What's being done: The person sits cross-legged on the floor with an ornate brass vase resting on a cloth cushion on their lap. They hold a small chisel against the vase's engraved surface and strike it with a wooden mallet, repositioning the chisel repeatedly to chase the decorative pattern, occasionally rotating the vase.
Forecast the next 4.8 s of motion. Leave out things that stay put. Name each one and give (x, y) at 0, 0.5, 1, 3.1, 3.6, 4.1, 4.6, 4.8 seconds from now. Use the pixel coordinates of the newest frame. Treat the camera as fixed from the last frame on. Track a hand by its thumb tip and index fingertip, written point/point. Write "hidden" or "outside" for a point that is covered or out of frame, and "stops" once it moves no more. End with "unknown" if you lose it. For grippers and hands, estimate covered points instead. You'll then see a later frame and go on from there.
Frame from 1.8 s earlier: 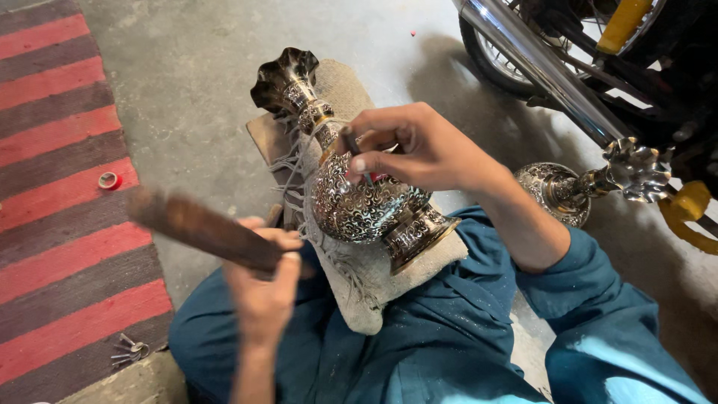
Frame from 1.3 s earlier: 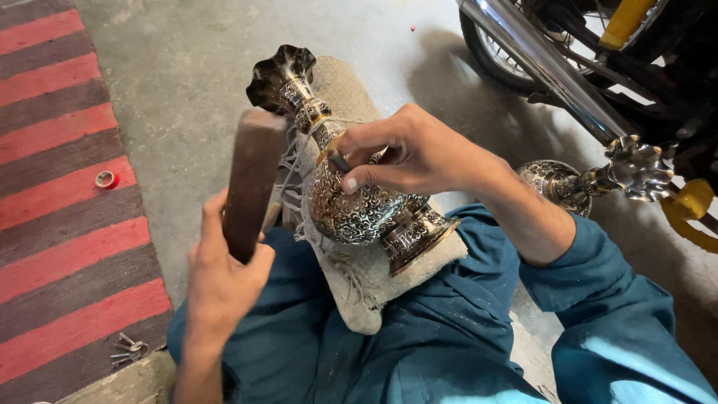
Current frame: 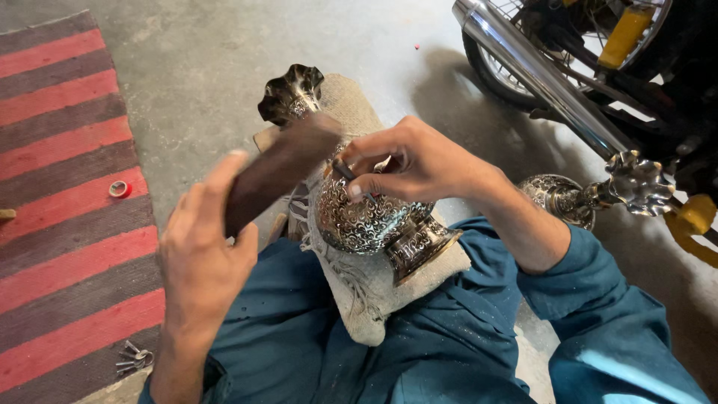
dark wooden mallet: (275, 176) (231, 166) (280, 181) (278, 296) (356, 297) (342, 313) (332, 325) (294, 325)
small metal chisel: (344, 172) (345, 170) (348, 174) hidden (494, 226) (456, 184) (414, 139) (384, 134)
engraved brass vase: (361, 206) (361, 206) (361, 206) (361, 206) (361, 206) (372, 189) (382, 186) (382, 186)
left hand: (250, 221)/(230, 154) (258, 222)/(233, 157) (250, 222)/(232, 158) (311, 321)/(287, 301) (370, 309)/(350, 274) (378, 292)/(412, 241) (345, 353)/(325, 333) (320, 352)/(306, 343)
right hand: (353, 192)/(338, 176) (356, 188)/(339, 166) (355, 192)/(333, 175) outside (487, 232)/(485, 221) (458, 182)/(458, 172) (417, 155)/(403, 135) (389, 148)/(371, 137)

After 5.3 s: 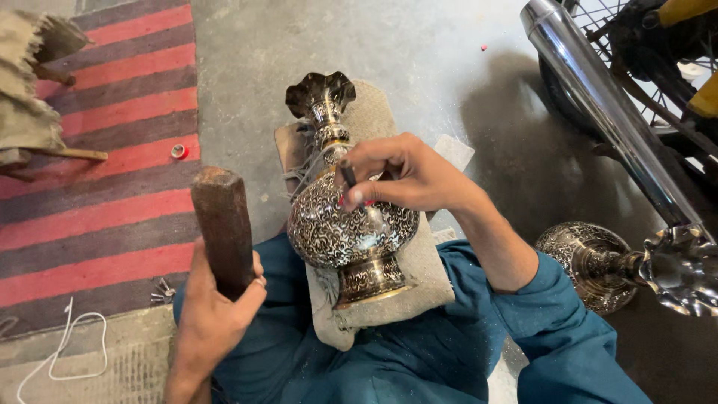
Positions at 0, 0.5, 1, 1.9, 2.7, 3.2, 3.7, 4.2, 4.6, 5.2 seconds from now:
dark wooden mallet: (227, 236) (227, 167) (269, 182) (271, 182) (267, 168) (229, 152) (258, 166) (277, 131) (286, 148) (287, 158)
left hand: (263, 277)/(242, 239) (243, 228)/(213, 150) (235, 225)/(246, 148) (241, 222)/(251, 147) (238, 206)/(238, 133) (239, 197)/(210, 121) (258, 217)/(242, 163) (257, 198)/(252, 123) (253, 189)/(259, 110) (252, 191)/(271, 124)

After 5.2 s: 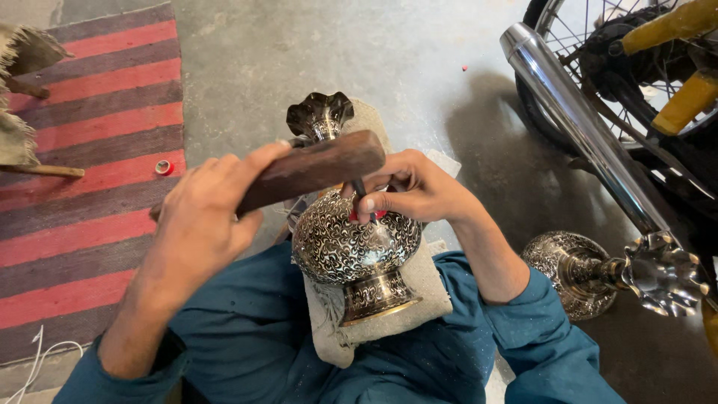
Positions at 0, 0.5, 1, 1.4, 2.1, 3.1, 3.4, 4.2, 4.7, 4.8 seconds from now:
dark wooden mallet: (294, 175) (274, 180) (244, 310) (253, 305) (211, 273) (305, 152) (310, 166) (283, 182) (292, 184) (298, 147)
small metal chisel: (360, 191) (371, 179) (428, 169) (389, 194) (373, 203) stops
left hand: (257, 209)/(280, 142) (240, 219)/(247, 155) (301, 308)/(283, 295) (308, 306)/(293, 294) (260, 311)/(237, 294) (247, 221)/(267, 144) (251, 218)/(273, 146) (234, 218)/(268, 149) (246, 219)/(274, 140) (243, 223)/(275, 144)
right hand: (364, 208)/(347, 195) (373, 191)/(365, 185) (421, 188)/(415, 161) (388, 216)/(376, 197) (368, 221)/(360, 199) (371, 217)/(366, 191) (372, 216)/(367, 192) (369, 215)/(363, 196) (368, 214)/(361, 190) (367, 214)/(360, 189)

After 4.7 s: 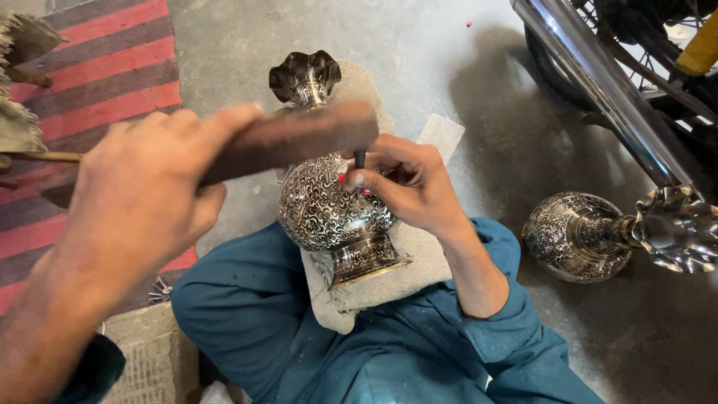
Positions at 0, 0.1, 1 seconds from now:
dark wooden mallet: (269, 146) (274, 107) (301, 286)
small metal chisel: (359, 164) (360, 161) (452, 196)
left hand: (225, 185)/(243, 98) (225, 190)/(248, 104) (306, 304)/(287, 268)
right hand: (355, 178)/(348, 153) (355, 177)/(347, 152) (452, 200)/(452, 183)

